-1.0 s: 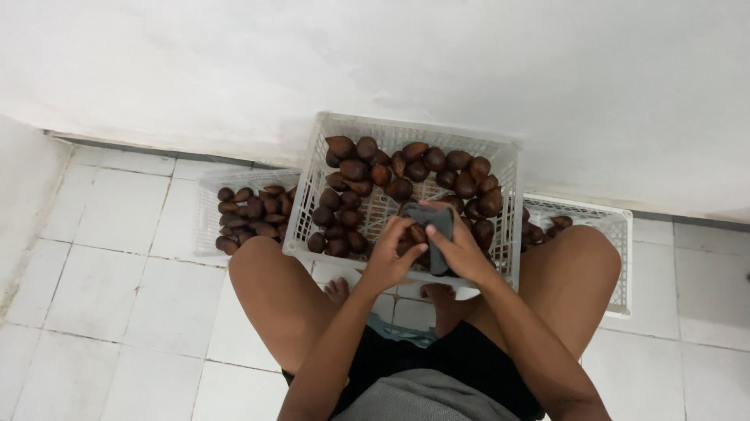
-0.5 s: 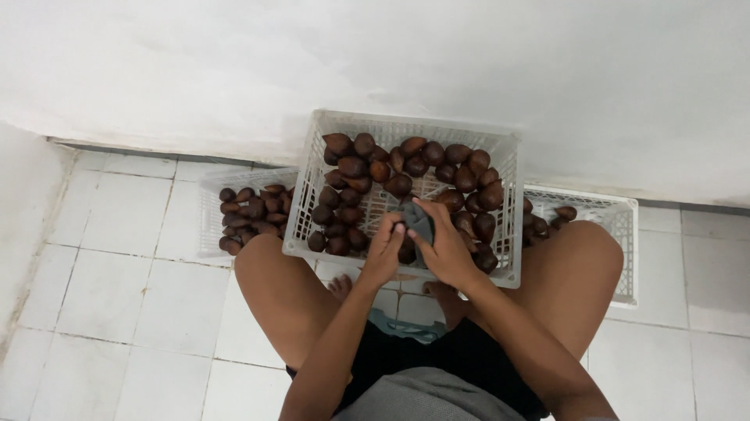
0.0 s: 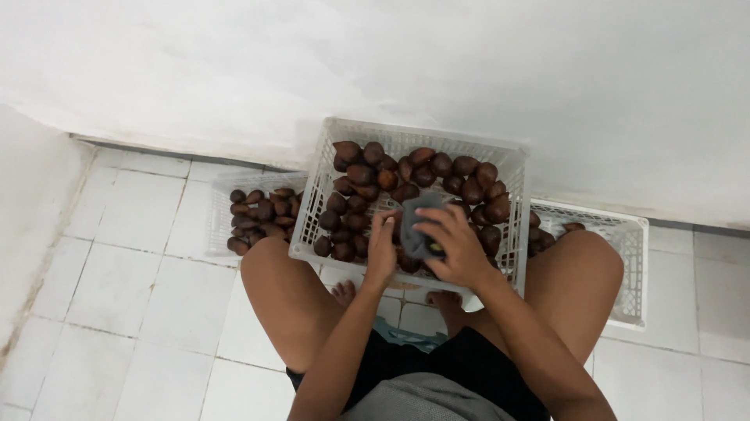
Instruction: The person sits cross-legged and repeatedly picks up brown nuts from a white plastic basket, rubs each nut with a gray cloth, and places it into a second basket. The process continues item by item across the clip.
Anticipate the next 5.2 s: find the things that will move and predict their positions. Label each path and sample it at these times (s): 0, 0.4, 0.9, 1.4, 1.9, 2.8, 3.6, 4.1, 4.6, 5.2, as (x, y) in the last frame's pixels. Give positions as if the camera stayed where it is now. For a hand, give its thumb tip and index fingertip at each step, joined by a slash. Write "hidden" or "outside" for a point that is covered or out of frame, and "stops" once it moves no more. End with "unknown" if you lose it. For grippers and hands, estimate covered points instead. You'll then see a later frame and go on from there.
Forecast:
gray cloth: (418, 223) (434, 222) (427, 222) (424, 221) (414, 227) (425, 222) (434, 215) (431, 214) (433, 214) (425, 220)
brown snake fruit: (409, 241) (406, 240) (409, 236) (408, 239) (406, 235) (401, 227) (408, 228) stops
left hand: (386, 217)/(398, 213) (385, 218)/(411, 225) (393, 217)/(410, 219) (394, 220)/(412, 223) (391, 217)/(406, 227) (410, 230)/(407, 208) (414, 233)/(410, 211) (413, 234)/(408, 213) (411, 230)/(401, 211) (429, 240)/(417, 220)
right hand: (421, 247)/(412, 225) (433, 232)/(431, 222) (422, 235)/(425, 218) (421, 232)/(419, 215) (412, 249)/(407, 227) (423, 238)/(419, 224) (431, 229)/(430, 215) (430, 227)/(426, 212) (430, 226)/(427, 212) (428, 228)/(418, 205)

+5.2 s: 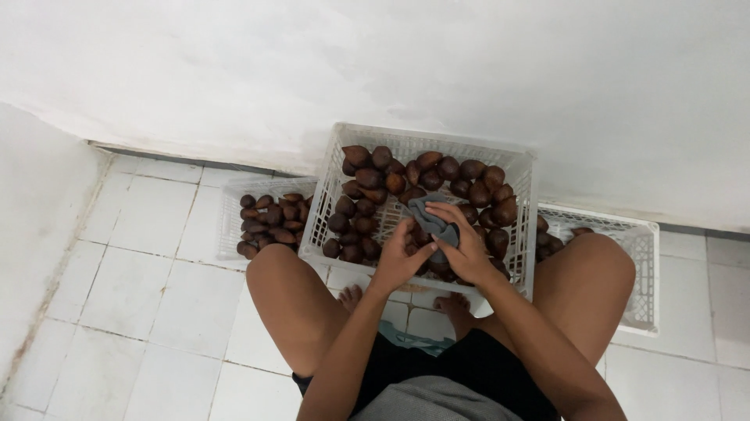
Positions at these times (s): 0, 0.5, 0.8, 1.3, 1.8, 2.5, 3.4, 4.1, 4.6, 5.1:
gray cloth: (434, 222) (419, 231) (428, 226) (437, 222) (420, 225) (418, 226) (426, 229) (437, 228) (454, 209) (447, 221)
brown snake fruit: (418, 233) (416, 234) (415, 235) (423, 233) (407, 235) (400, 237) (400, 225) (417, 227) (422, 228) (427, 232)
left hand: (437, 243)/(425, 223) (410, 233)/(422, 247) (429, 239)/(426, 224) (432, 242)/(426, 225) (420, 233)/(417, 214) (411, 229)/(406, 207) (405, 231)/(402, 214) (408, 228)/(408, 205) (418, 230)/(414, 212) (430, 237)/(419, 223)
right hand: (436, 231)/(426, 208) (420, 250)/(411, 216) (430, 235)/(424, 204) (439, 217)/(430, 219) (425, 233)/(418, 204) (427, 239)/(416, 209) (435, 245)/(427, 209) (443, 223)/(435, 236) (473, 209)/(466, 205) (453, 220)/(449, 215)

